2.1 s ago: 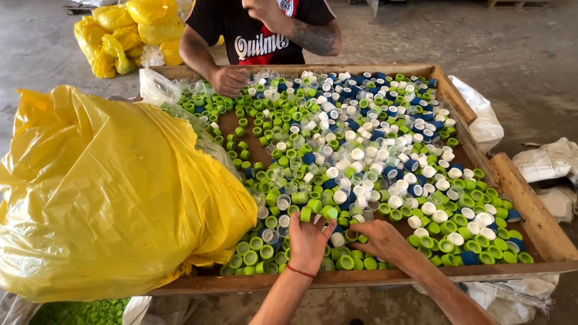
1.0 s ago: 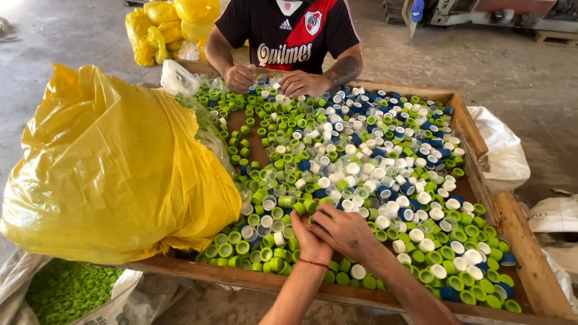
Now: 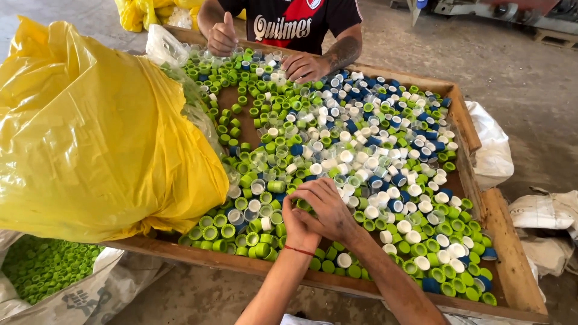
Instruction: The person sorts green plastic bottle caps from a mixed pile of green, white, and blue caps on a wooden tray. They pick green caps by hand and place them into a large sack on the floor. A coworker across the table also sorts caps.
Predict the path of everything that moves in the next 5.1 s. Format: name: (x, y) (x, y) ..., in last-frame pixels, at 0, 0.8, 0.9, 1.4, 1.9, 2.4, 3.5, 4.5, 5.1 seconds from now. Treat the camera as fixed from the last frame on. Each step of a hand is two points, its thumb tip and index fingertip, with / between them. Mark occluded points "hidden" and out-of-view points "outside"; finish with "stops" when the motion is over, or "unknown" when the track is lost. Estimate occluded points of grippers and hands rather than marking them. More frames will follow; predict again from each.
handful of green bottle caps: (302, 204) (277, 203) (279, 205) (282, 204) (286, 204) (296, 204) (295, 200) (291, 207) (309, 224)
few green bottle caps: hidden hidden hidden hidden hidden hidden (320, 218) (317, 219) (357, 228)
left hand: (294, 188)/(311, 188) (263, 194)/(275, 192) (263, 195)/(275, 192) (267, 195)/(278, 194) (270, 197)/(282, 195) (282, 193)/(292, 191) (282, 194)/(293, 190) (276, 199)/(287, 195) (290, 215)/(307, 209)
right hand: (292, 211)/(290, 197) (316, 238)/(313, 218) (314, 239)/(312, 217) (312, 233)/(315, 213) (316, 229)/(327, 218) (313, 233)/(322, 217) (314, 233)/(317, 212) (314, 229)/(313, 212) (330, 234)/(331, 211)

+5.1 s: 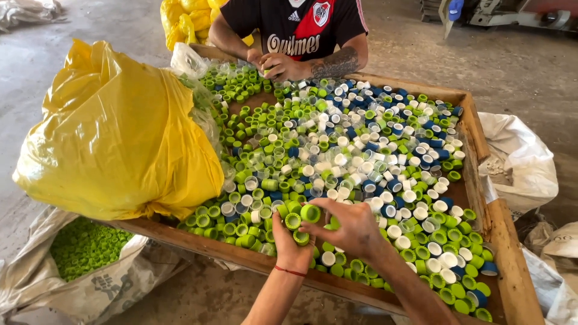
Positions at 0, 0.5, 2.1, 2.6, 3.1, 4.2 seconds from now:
handful of green bottle caps: (296, 220) (294, 242) (24, 318) (30, 265) (46, 247) hidden
few green bottle caps: (332, 223) hidden hidden hidden hidden outside
left hand: (279, 210)/(296, 206) (277, 227)/(296, 226) (8, 307)/(19, 304) (14, 257)/(26, 255) (33, 244)/(45, 244) (7, 213)/(23, 219)
right hand: (305, 227)/(309, 205) (293, 266)/(297, 241) (313, 168)/(324, 170) (287, 189)/(284, 193) unknown

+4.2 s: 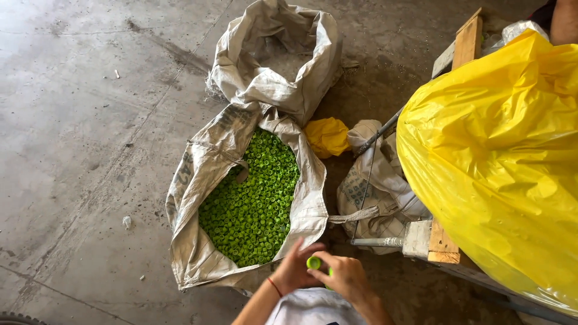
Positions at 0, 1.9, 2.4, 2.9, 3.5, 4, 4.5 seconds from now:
left hand: (301, 238)/(318, 245) (324, 262)/(315, 267) outside outside outside outside outside

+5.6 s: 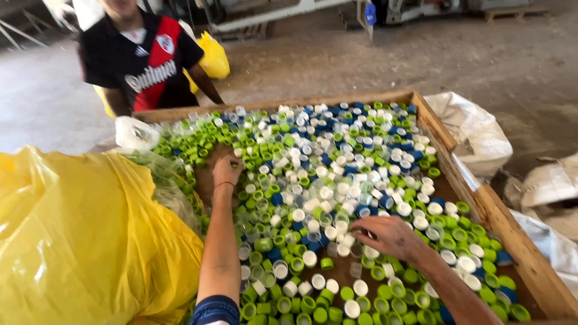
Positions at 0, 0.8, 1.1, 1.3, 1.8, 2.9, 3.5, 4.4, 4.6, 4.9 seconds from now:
handful of green bottle caps: hidden hidden hidden hidden (242, 141) (256, 266) (260, 264) (265, 270) stops
small bunch of green bottle caps: hidden hidden hidden hidden hidden hidden hidden hidden (385, 269) (383, 225)
left hand: (242, 163)/(237, 162) (245, 167)/(249, 159) (254, 170)/(250, 159) (251, 171)/(248, 166) (242, 139)/(240, 135) (257, 276)/(252, 267) (260, 273)/(255, 265) (268, 276)/(261, 264) stops
right hand: (357, 234)/(351, 229) (354, 237)/(351, 232) (353, 239)/(350, 235) (353, 241)/(350, 237) (351, 244)/(347, 239) (387, 299)/(375, 278) (387, 313)/(369, 289) (386, 293)/(376, 290) (384, 279)/(372, 276) (386, 225)/(385, 210)

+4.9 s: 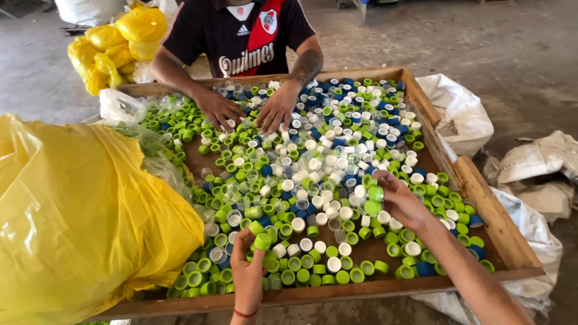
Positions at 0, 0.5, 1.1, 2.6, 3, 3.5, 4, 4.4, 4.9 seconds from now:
handful of green bottle caps: (260, 236) (264, 238) (265, 240) (262, 240) (262, 241) (262, 241) (263, 242) (270, 238) (293, 219)
small bunch of green bottle caps: (372, 194) (346, 192) (345, 191) (366, 186) (373, 181) (374, 181) (375, 177) (361, 178) (312, 209)
left hand: (264, 241)/(257, 234) (268, 245)/(263, 237) (268, 246)/(264, 238) (266, 245)/(262, 238) (265, 247)/(262, 238) (265, 244)/(260, 237) (265, 250)/(258, 236) (274, 244)/(267, 229) (285, 211)/(289, 204)
right hand: (375, 194)/(374, 180) (349, 191)/(340, 173) (346, 193)/(341, 173) (371, 189)/(365, 171) (378, 183)/(373, 166) (379, 183)/(374, 166) (381, 178)/(375, 162) (366, 180)/(361, 161) (316, 214)/(311, 195)

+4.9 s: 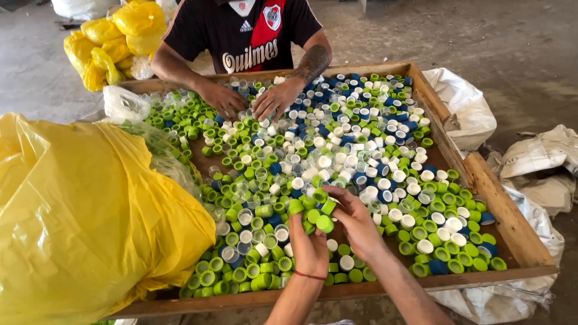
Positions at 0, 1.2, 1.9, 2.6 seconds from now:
handful of green bottle caps: (305, 215) (297, 215) (275, 214) (274, 232)
left hand: (298, 207)/(301, 199) (288, 208)/(306, 204) (280, 209)/(300, 204) (272, 223)/(287, 216)
right hand: (329, 210)/(324, 191) (293, 223)/(290, 216) (265, 218)/(267, 201) (261, 233)/(265, 220)

